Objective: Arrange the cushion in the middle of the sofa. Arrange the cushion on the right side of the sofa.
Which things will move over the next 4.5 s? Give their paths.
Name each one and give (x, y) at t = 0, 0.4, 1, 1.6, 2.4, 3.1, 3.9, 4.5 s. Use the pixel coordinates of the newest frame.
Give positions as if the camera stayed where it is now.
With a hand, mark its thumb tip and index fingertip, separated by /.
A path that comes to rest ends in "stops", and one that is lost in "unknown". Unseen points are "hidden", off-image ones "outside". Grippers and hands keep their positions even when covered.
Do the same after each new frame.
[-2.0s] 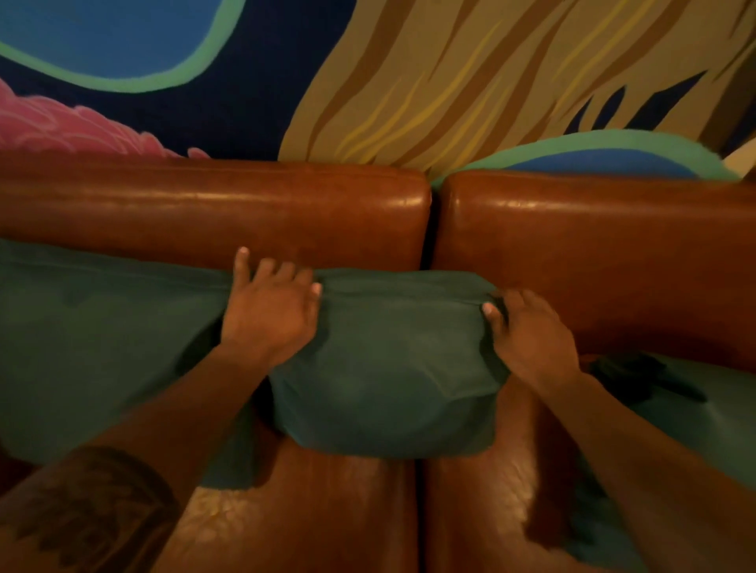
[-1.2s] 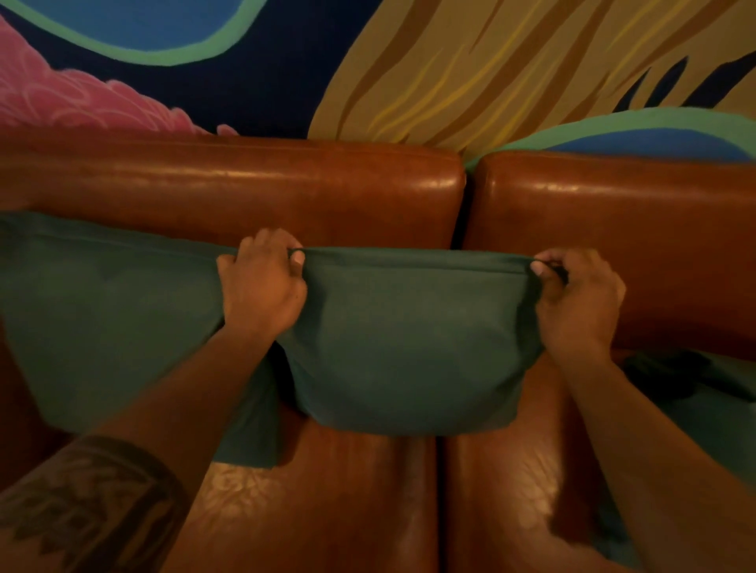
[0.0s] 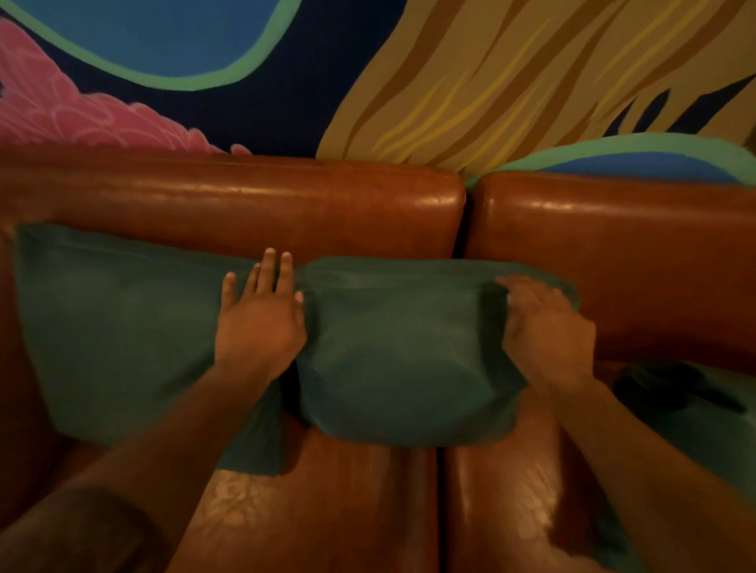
dark green cushion: (411, 348) (416, 337) (414, 316) (418, 324) (419, 340) (401, 348) stops
left hand: (295, 293)/(281, 257) (401, 385)/(400, 337) (399, 336)/(400, 295) (362, 348)/(364, 301) (363, 355)/(304, 305) (456, 257)/(440, 227) outside outside
right hand: (521, 301)/(513, 282) (406, 364)/(425, 313) (409, 318)/(430, 275) (457, 337)/(490, 285) (487, 349)/(511, 337) (514, 262)/(556, 209) outside outside

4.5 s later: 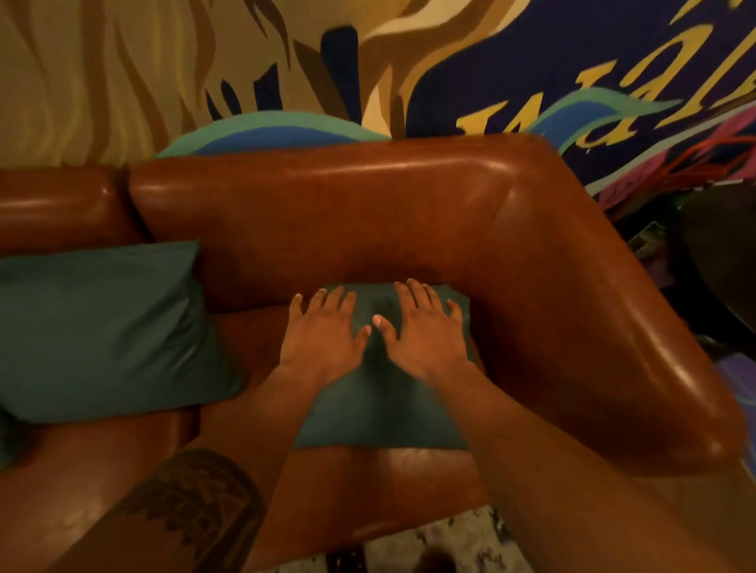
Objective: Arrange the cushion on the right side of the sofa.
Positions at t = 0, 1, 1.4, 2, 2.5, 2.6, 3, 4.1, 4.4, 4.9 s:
dark green cushion: (384, 372) (382, 350) (381, 352) (388, 356) (371, 343) (366, 343) (357, 341) (352, 338) (355, 349) (362, 360)
left hand: (368, 326)/(349, 290) (369, 332)/(365, 304) (368, 333)/(366, 306) (365, 332)/(328, 301) (336, 331)/(292, 308) (335, 333)/(292, 307) (349, 311)/(344, 284) (314, 311)/(290, 290) (287, 320)/(286, 328) (364, 313)/(344, 289)
right hand: (378, 314)/(401, 280) (374, 328)/(386, 299) (374, 327)/(384, 300) (420, 320)/(466, 303) (399, 309)/(423, 283) (397, 313)/(423, 288) (353, 306)/(356, 278) (366, 299)/(377, 287) (377, 324)/(383, 316) (371, 337)/(381, 317)

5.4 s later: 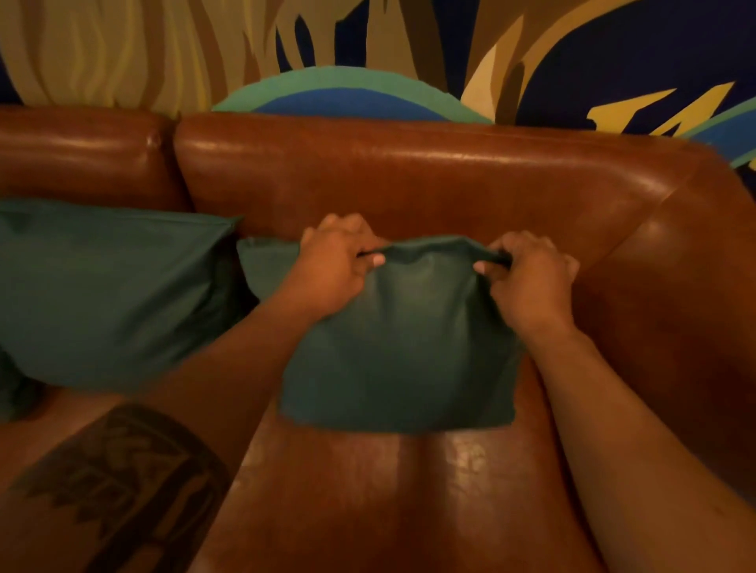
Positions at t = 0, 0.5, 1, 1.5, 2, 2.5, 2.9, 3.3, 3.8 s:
dark green cushion: (399, 333) (398, 295) (408, 291) (400, 298) (403, 293) (403, 292) (403, 291) (402, 291) (408, 294)
left hand: (379, 257)/(388, 245) (407, 266)/(409, 207) (406, 275)/(386, 216) (330, 262)/(314, 226) (298, 206)/(291, 220) (270, 203)/(269, 212) (269, 200)/(268, 207) (262, 205)/(262, 212) (386, 231)/(380, 202)
right hand: (482, 261)/(486, 255) (364, 216)/(366, 193) (400, 241)/(406, 211) (440, 248)/(454, 215) (526, 196)/(545, 189) (535, 203)/(537, 217) (539, 198)/(545, 218) (542, 193)/(546, 222) (385, 213)/(388, 200)

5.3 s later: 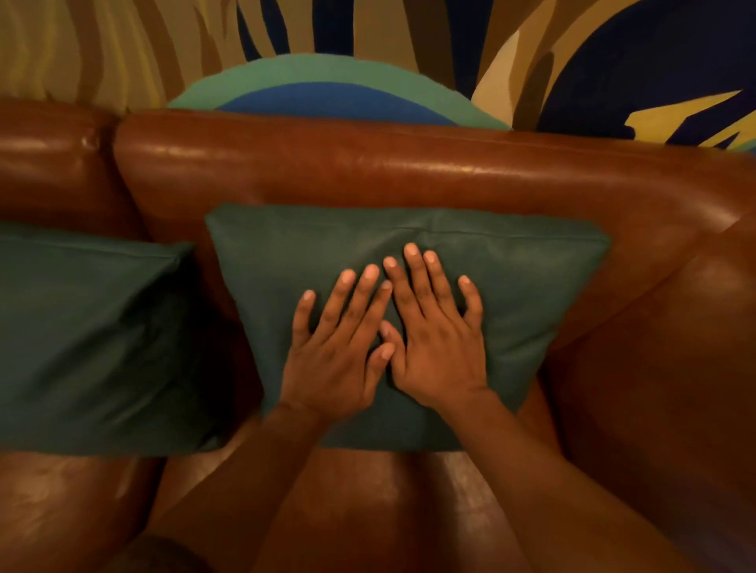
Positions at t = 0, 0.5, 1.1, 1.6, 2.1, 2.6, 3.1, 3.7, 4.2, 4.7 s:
dark green cushion: (402, 321) (401, 309) (399, 323) (400, 313) (402, 320) (405, 327) (401, 335) (438, 340) (462, 339) (463, 342)
left hand: (383, 336)/(376, 282) (381, 316)/(381, 266) (317, 316)/(291, 262) (374, 368)/(373, 324) (353, 383)/(361, 336) (321, 390)/(305, 330) (291, 395)/(203, 331) (362, 398)/(308, 320) (388, 389)/(326, 303) (391, 388)/(328, 306)
right hand: (388, 318)/(399, 259) (390, 300)/(403, 249) (480, 319)/(528, 266) (384, 364)/(393, 314) (423, 381)/(428, 336) (487, 398)/(514, 341) (561, 373)/(574, 355) (513, 396)/(548, 327) (512, 385)/(579, 335) (520, 387)/(581, 330)

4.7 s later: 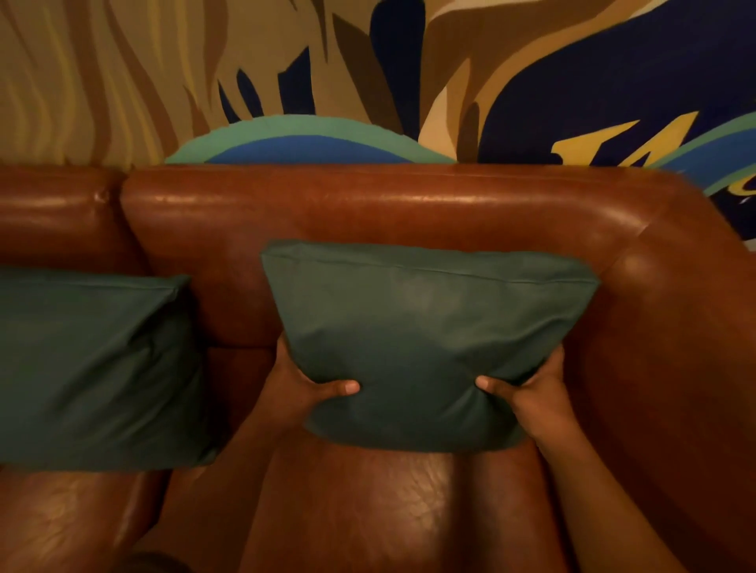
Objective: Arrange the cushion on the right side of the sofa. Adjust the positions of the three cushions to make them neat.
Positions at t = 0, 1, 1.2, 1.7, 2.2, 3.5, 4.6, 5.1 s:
dark green cushion: (423, 345) (431, 354) (463, 351) (456, 352) (443, 334) (467, 341) stops
left hand: (361, 388)/(307, 321) (382, 402)/(325, 339) (400, 393)/(349, 329) (381, 373)/(300, 330) (424, 433)/(428, 331) (180, 379)/(160, 268) outside outside
right hand: (471, 380)/(529, 329) (497, 388)/(533, 346) (531, 385)/(559, 344) (549, 379)/(613, 345) (423, 373)/(450, 308) (237, 363)/(295, 266) (24, 368)/(124, 313) (60, 378)/(152, 321)

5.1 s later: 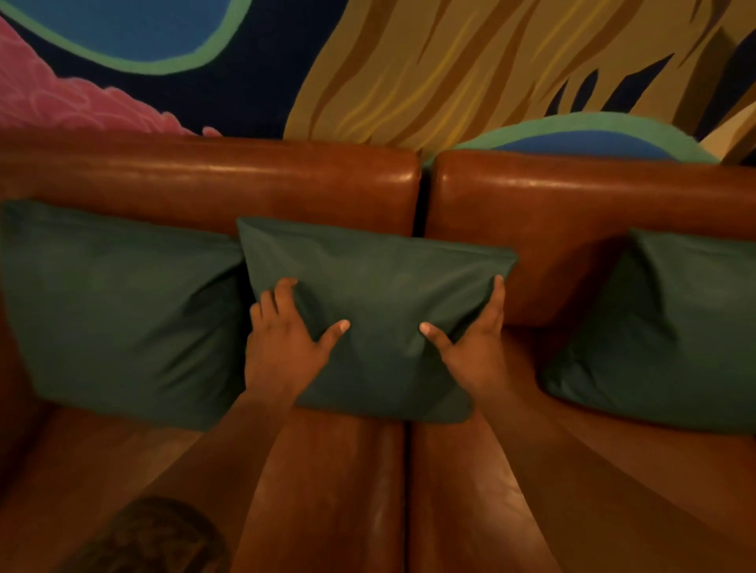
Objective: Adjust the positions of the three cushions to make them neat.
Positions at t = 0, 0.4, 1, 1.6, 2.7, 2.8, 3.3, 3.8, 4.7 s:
dark green cushion: (378, 319) (377, 320) (419, 315) (417, 311) (431, 327) (430, 330) (421, 329) (416, 323) (416, 323)
left hand: (343, 322)/(292, 291) (301, 302)/(296, 319) (363, 349)/(338, 330) (398, 362)/(367, 281) (395, 342)/(345, 299) (391, 339)/(345, 297) (372, 344)/(324, 299) (375, 243)/(337, 208) (47, 184)/(11, 130)
right hand: (422, 328)/(497, 284) (432, 319)/(498, 277) (469, 320)/(532, 280) (426, 328)/(475, 266) (467, 330)/(527, 297) (467, 331)/(527, 299) (452, 337)/(514, 306) (457, 241)/(493, 193) (78, 160)/(167, 79)

